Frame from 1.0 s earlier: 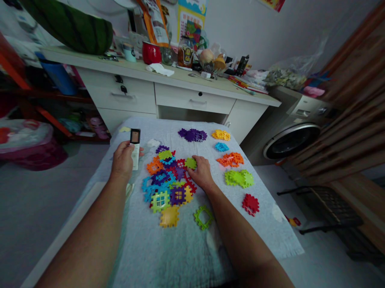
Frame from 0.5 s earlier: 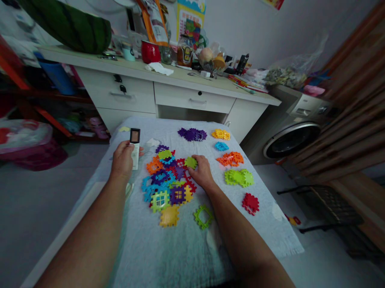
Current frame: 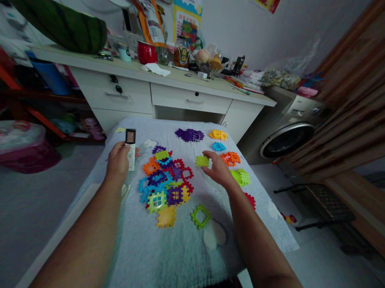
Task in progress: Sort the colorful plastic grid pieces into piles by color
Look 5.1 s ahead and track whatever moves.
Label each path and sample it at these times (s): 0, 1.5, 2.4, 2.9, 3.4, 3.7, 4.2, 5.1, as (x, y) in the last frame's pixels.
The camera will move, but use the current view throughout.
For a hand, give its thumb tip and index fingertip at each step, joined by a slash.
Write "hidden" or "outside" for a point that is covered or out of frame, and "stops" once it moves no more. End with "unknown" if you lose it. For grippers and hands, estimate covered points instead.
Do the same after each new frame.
white remote control: (131, 150) (130, 150) (128, 149) (123, 147) (123, 144) (122, 141) (128, 143) (130, 149)
red open frame tile: (186, 174) (186, 174) (190, 172) (190, 173) (192, 172) (196, 168) (213, 161) (248, 200)
left hand: (131, 147)/(132, 143) (130, 148)/(132, 145) (130, 148)/(130, 144) (119, 147)/(124, 140) unknown
right hand: (203, 167)/(202, 154) (194, 179)/(190, 165) (194, 179)/(190, 164) (194, 180)/(190, 164) (196, 178)/(192, 163) (199, 175)/(197, 161) (215, 167)/(216, 155) (249, 208)/(252, 191)

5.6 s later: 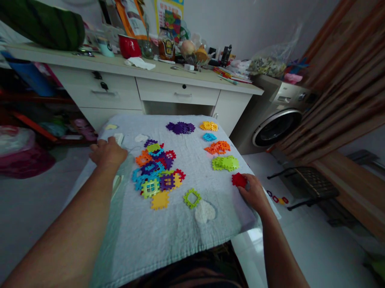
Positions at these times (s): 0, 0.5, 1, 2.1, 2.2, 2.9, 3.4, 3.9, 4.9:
red grid tile: (180, 175) (180, 175) (184, 173) (239, 179) (240, 180) hidden hidden hidden hidden
lime green open frame tile: (192, 198) (192, 198) (192, 198) (192, 198) (192, 198) (192, 197) (218, 163) (226, 162) hidden
left hand: (127, 152)/(116, 142) (150, 164)/(146, 154) (153, 167)/(150, 160) (151, 167)/(149, 161) (150, 166)/(149, 161) (151, 165)/(150, 160) (151, 165)/(150, 160) (151, 164)/(150, 159) (150, 162)/(150, 157)
right hand: (240, 186)/(240, 176) (189, 180)/(181, 171) (186, 179)/(183, 170) (238, 186)/(239, 173) (238, 185)/(239, 174) (190, 209)/(189, 188) (222, 169)/(216, 156) (232, 165)/(226, 154) (168, 187)/(169, 172)

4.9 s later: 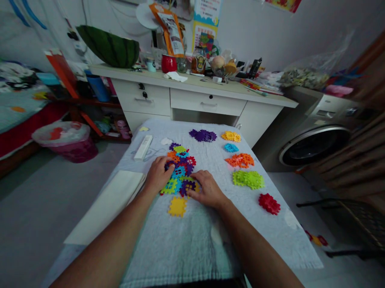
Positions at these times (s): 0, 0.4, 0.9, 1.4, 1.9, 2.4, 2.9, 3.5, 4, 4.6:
purple window tile: (188, 187) (190, 185) (207, 141) (209, 137) stops
solid lime green tile: (180, 150) (180, 150) (180, 150) (180, 150) (179, 148) (190, 143) (210, 140) (236, 176) hidden hidden
right hand: (187, 194)/(189, 179) (188, 195)/(188, 178) (202, 147)/(206, 139) (207, 141)/(211, 137) (177, 153)/(180, 146) (190, 147)/(188, 142) (211, 147)/(210, 139) (240, 182)/(232, 170) (201, 164)/(199, 158) (175, 152)/(172, 148)

